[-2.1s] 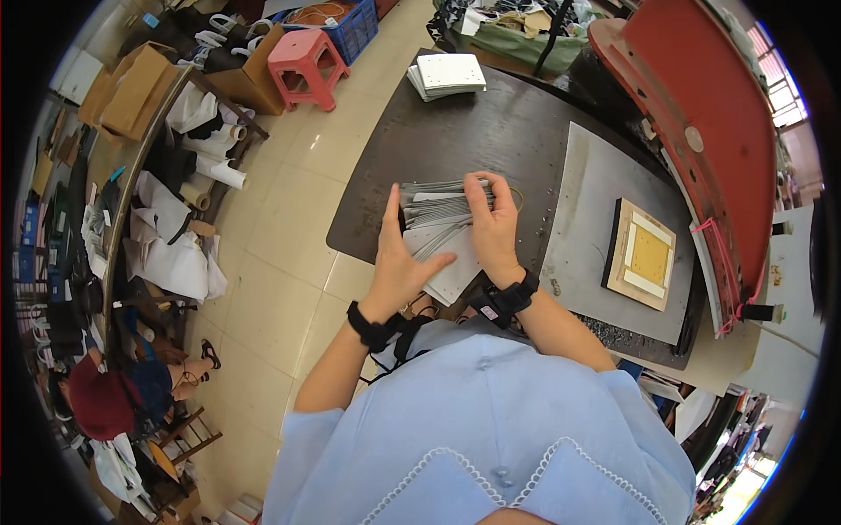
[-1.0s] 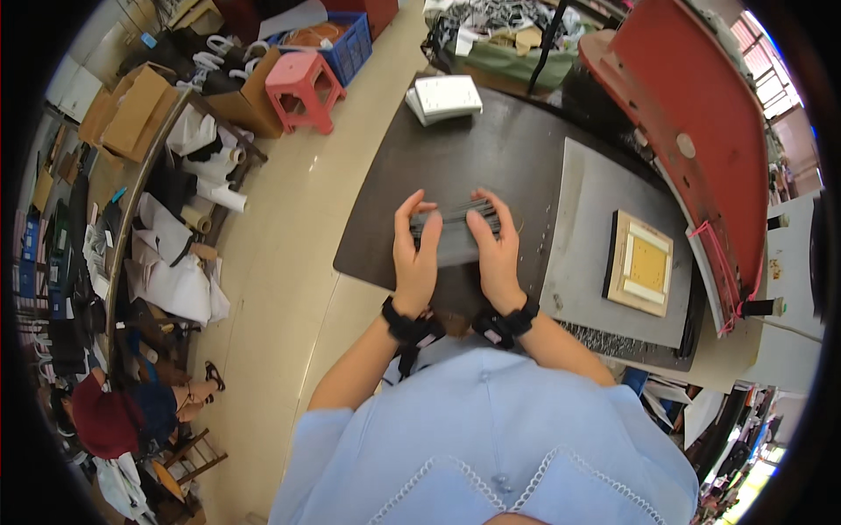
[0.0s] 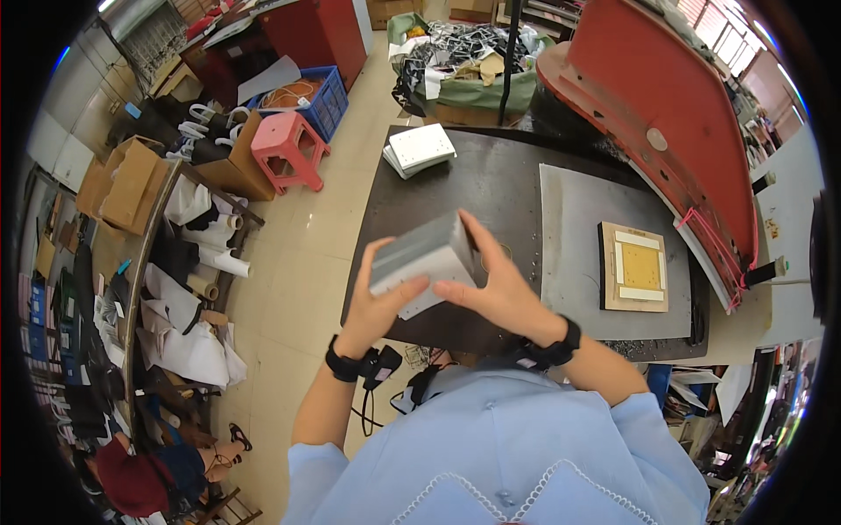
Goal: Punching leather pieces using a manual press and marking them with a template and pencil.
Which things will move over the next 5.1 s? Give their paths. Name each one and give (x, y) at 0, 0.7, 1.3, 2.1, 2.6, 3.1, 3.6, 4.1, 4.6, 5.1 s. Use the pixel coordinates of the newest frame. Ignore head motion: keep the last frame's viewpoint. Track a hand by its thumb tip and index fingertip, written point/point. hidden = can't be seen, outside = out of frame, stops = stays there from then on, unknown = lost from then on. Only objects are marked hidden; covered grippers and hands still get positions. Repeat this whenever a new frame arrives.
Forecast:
stack of grey-white leather pieces: (423, 262) (412, 143) (420, 139) stops
wooden cutting die with yellow pad: (637, 266) (637, 266) (637, 266) (630, 270) (630, 342) (644, 314) (632, 366) (625, 379) (612, 301) (608, 279)
left hand: (425, 282)/(399, 241) (412, 136)/(410, 134) (422, 157)/(414, 124) (592, 289)/(580, 266) (582, 382)/(569, 350) (595, 340)/(585, 312) (586, 393)/(568, 364) (579, 415)/(564, 382) (555, 317)/(548, 299) (561, 302)/(554, 287)
right hand: (439, 289)/(465, 216) (433, 131)/(446, 134) (579, 309)/(570, 301) (657, 303)/(655, 294) (652, 376)/(652, 355) (672, 347)/(668, 327) (654, 396)/(650, 380) (645, 408)/(642, 389) (646, 357)/(639, 334) (746, 122)/(740, 112)

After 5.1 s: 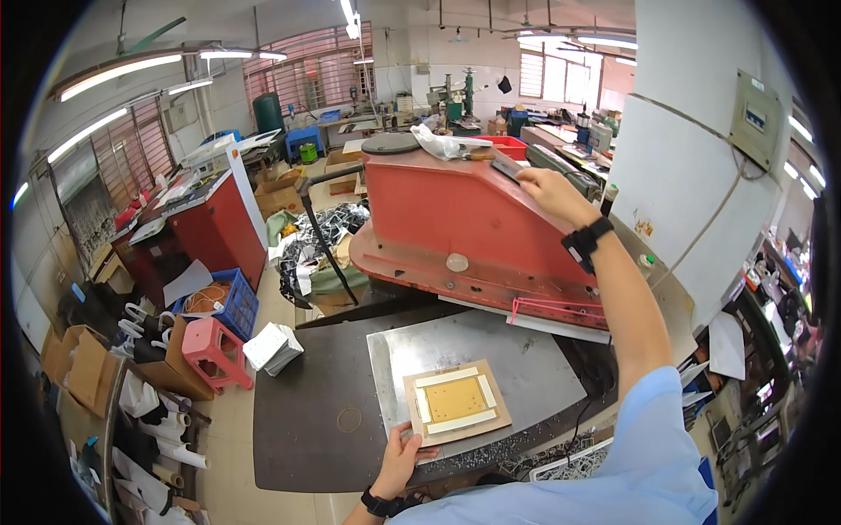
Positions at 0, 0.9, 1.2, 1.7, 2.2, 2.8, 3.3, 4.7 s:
wooden-handled awl: hidden hidden (483, 373) (456, 370) (452, 382) (447, 391) (443, 386) (487, 400)
right hand: (523, 184)/(519, 177) (541, 214)/(523, 202) (484, 361)/(478, 379) (444, 374)/(444, 381) (441, 388)/(443, 391) (437, 397)/(442, 397) (432, 395)/(441, 394) (460, 405)/(461, 396)

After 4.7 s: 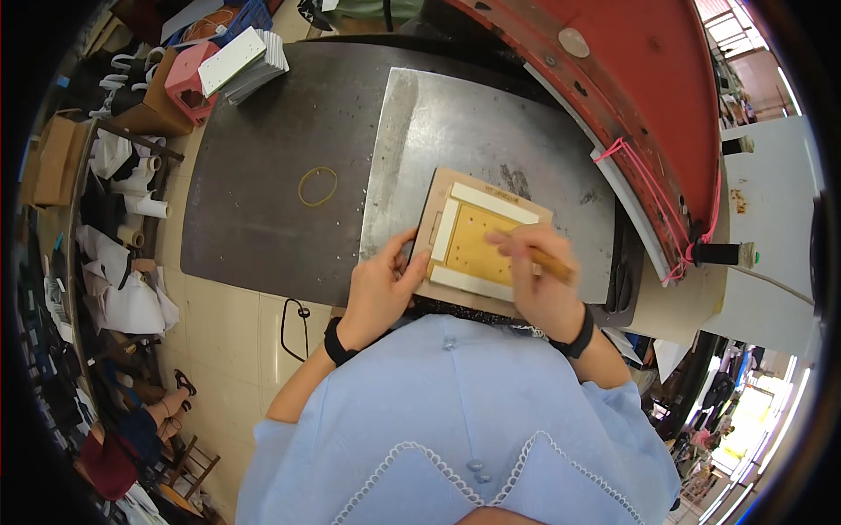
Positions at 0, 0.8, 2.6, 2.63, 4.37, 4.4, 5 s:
wooden-handled awl: (541, 257) (526, 217) (496, 249) (495, 250) (498, 260) (496, 263) (482, 263)
right hand: (501, 239)/(509, 227) (508, 216)/(507, 217) (474, 251)/(478, 245) (472, 252)/(476, 247) (473, 266)/(476, 260) (472, 268)/(476, 261) (461, 268)/(467, 261)

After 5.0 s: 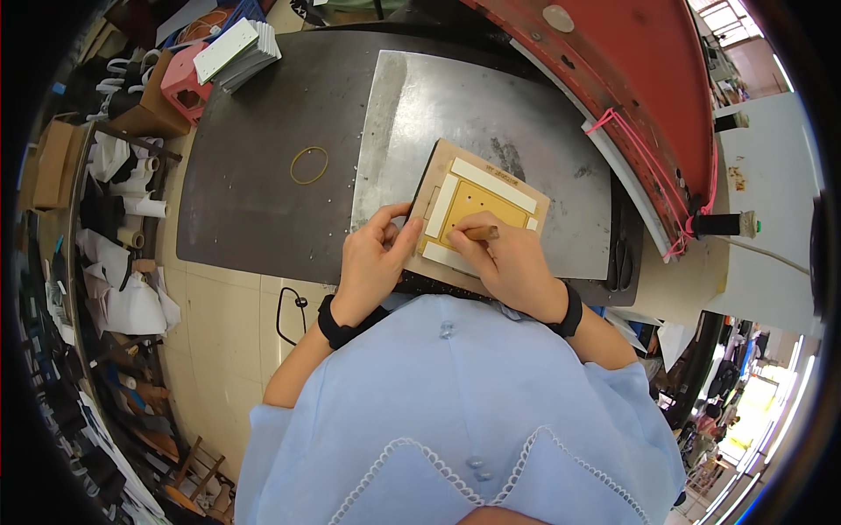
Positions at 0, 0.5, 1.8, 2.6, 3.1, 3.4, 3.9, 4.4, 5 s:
wooden cutting die with yellow pad: (480, 218) (475, 227) (485, 222) (447, 204) (450, 205) (448, 205) (442, 207) (449, 205) (450, 205)
wooden-handled awl: (476, 234) (528, 210) (476, 249) (528, 203) (523, 208) (520, 211) (500, 210) (525, 207) (539, 218)
left hand: (417, 222)/(413, 210) (419, 222)/(413, 212) (421, 223)/(416, 213) (381, 205)/(382, 206) (382, 205)/(382, 208) (381, 206)/(383, 209) (378, 211)/(377, 208) (386, 209)/(383, 208) (388, 208)/(385, 208)
right hand: (455, 239)/(460, 232) (507, 214)/(502, 211) (458, 253)/(466, 245) (513, 199)/(505, 201) (505, 206)/(499, 209) (499, 210)/(497, 210) (483, 213)/(488, 212) (505, 206)/(500, 207) (509, 211)/(505, 211)

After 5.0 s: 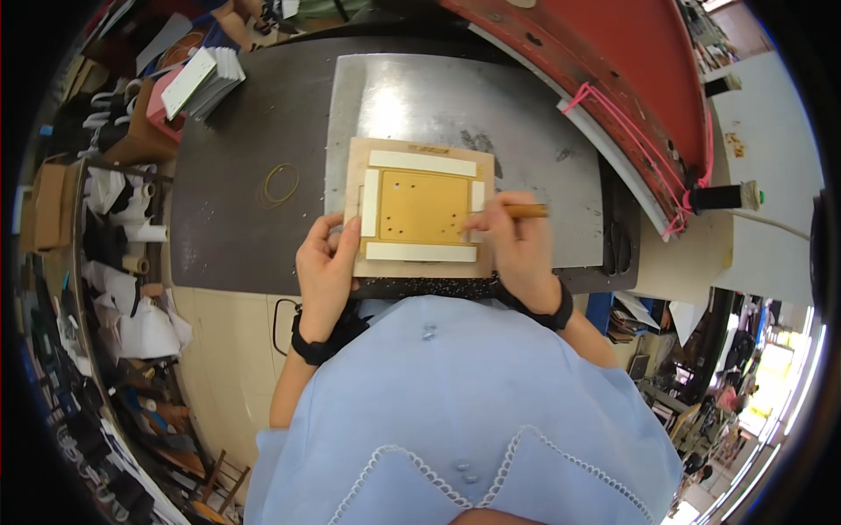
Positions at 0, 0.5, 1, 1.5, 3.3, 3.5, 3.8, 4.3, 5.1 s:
wooden-handled awl: (513, 211) (500, 218) (494, 224) (514, 226) (504, 228) (503, 228) (503, 229) (478, 235) (503, 228)
right hand: (479, 208)/(477, 208) (477, 218)/(476, 219) (468, 226)/(471, 223) (479, 225)/(479, 225) (481, 227)/(479, 229) (480, 229)/(479, 228) (478, 232)/(478, 229) (459, 236)/(466, 233) (479, 228)/(478, 230)

